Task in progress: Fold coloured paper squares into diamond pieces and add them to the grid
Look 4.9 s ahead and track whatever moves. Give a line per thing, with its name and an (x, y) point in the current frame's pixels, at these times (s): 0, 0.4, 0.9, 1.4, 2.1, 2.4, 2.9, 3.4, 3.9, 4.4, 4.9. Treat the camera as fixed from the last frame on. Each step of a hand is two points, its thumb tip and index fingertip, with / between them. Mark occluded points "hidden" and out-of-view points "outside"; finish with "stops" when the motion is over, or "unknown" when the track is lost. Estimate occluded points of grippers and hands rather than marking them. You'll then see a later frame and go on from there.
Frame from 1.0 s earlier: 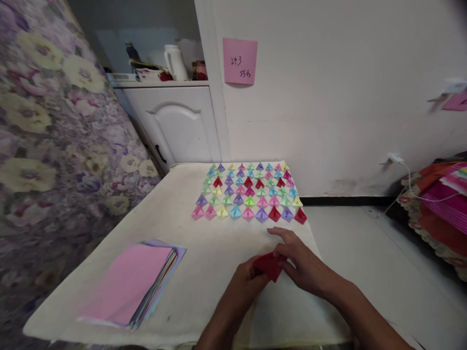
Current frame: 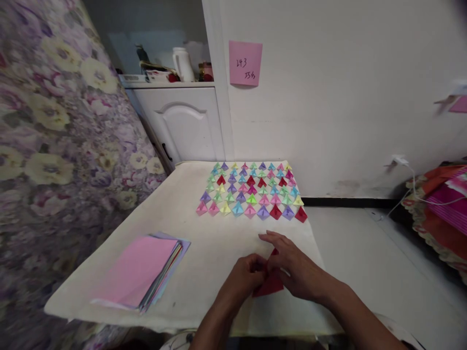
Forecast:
red folded paper: (271, 279) (271, 282) (264, 266) (263, 270) (265, 255) (263, 256) (264, 251) (266, 253) (265, 246) (262, 247) (258, 246)
left hand: (265, 279)/(271, 271) (267, 273)/(269, 272) (249, 268)/(255, 262) (256, 270)/(263, 264) (253, 263)/(256, 254) (254, 256)/(255, 254) (264, 251)/(263, 250) (260, 246)/(258, 258) (264, 248)/(264, 251) (264, 247)/(267, 247) (259, 245)/(262, 247)
right hand: (287, 271)/(269, 274) (286, 275)/(270, 279) (287, 276)/(276, 277) (284, 277)/(275, 280) (284, 265)/(276, 267) (274, 266)/(278, 269) (274, 256)/(268, 234) (269, 251)/(268, 239) (271, 246)/(271, 235) (270, 245)/(271, 235) (277, 237)/(276, 231)

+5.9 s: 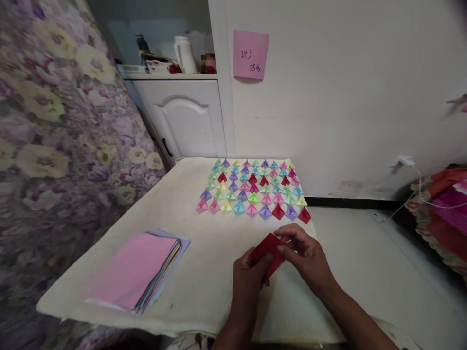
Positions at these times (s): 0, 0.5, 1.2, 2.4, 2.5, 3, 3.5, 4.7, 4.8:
left hand: (272, 252)/(271, 258) (276, 259)/(272, 266) (275, 257)/(275, 259) (274, 253)/(269, 240) (273, 253)/(268, 240) (279, 254)/(276, 242) (278, 254)/(272, 245) (271, 250)/(278, 252) (269, 250)/(278, 250)
right hand: (280, 245)/(276, 235) (281, 248)/(276, 237) (276, 250)/(277, 243) (286, 250)/(284, 237) (286, 250)/(283, 238) (287, 248)/(284, 240) (288, 248)/(286, 248) (283, 252)/(277, 251) (285, 254)/(278, 252)

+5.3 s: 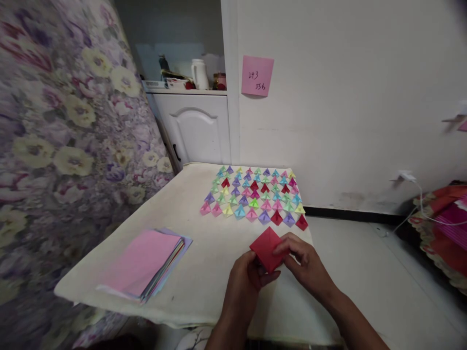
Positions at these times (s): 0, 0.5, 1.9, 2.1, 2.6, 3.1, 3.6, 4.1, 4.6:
red folded paper: (269, 249) (268, 249) (270, 246) (267, 246) (278, 258) (283, 261) (282, 263) (279, 264) (270, 256)
left hand: (257, 250)/(267, 247) (271, 254)/(271, 249) (275, 257)/(273, 253) (271, 254)/(270, 251) (280, 262)/(278, 260) (285, 265)/(284, 256) (282, 265)/(269, 241) (279, 264)/(271, 251) (271, 257)/(265, 261)
right hand: (283, 255)/(274, 256) (280, 257)/(275, 265) (275, 253)/(282, 259) (277, 250)/(283, 258) (280, 247)/(281, 253) (284, 246)/(284, 254) (280, 252)/(284, 260) (276, 259)/(277, 260) (274, 262)/(274, 258)

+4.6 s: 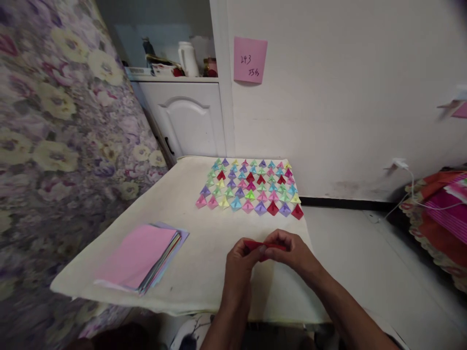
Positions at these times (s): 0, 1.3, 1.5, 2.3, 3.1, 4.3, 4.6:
left hand: (265, 247)/(259, 251) (272, 248)/(271, 245) (271, 248)/(269, 245) (271, 249)/(272, 247) (279, 259)/(282, 260) (269, 248)/(270, 246) (269, 248)/(271, 246)
right hand: (267, 251)/(268, 248) (274, 244)/(272, 234) (276, 242)/(271, 238) (276, 242)/(272, 238) (271, 248)/(273, 251) (279, 243)/(278, 243) (279, 245)/(281, 245)

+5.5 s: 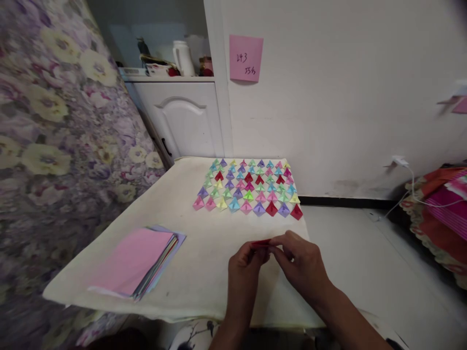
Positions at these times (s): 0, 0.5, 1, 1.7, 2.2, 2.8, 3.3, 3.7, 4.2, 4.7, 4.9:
red folded paper: (262, 244) (263, 247) (260, 245) (269, 242) (268, 240) (265, 241) (269, 246) (271, 249) (270, 250) (266, 247) (266, 247)
left hand: (264, 250)/(268, 245) (266, 251)/(271, 243) (264, 251)/(270, 242) (267, 256)/(273, 238) (261, 244)/(268, 237) (262, 246)/(261, 244) (266, 250)/(263, 250) (277, 254)/(277, 254) stops
right hand: (276, 248)/(269, 245) (274, 252)/(266, 250) (270, 251)/(265, 250) (269, 253)/(261, 252) (268, 254)/(268, 261) (267, 254)/(265, 252) (271, 241)/(270, 244) (272, 244)/(274, 249) (274, 244)/(276, 248) (274, 242)/(275, 234) (273, 244)/(274, 239)

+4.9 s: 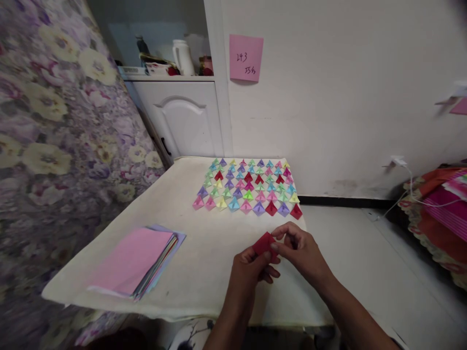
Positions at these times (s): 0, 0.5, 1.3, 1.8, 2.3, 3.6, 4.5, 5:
left hand: (274, 252)/(275, 251) (276, 254)/(276, 251) (271, 252)/(271, 252) (277, 258)/(276, 263) (273, 253)/(276, 255) (267, 252)/(270, 255) (255, 241)/(267, 249) (262, 245)/(265, 251)
right hand: (273, 244)/(274, 238) (269, 246)/(271, 249) (272, 240)/(272, 243) (272, 242)/(274, 239) (272, 243)/(275, 235) (269, 248)/(266, 252) (273, 250)/(262, 250) (269, 245)/(270, 249)

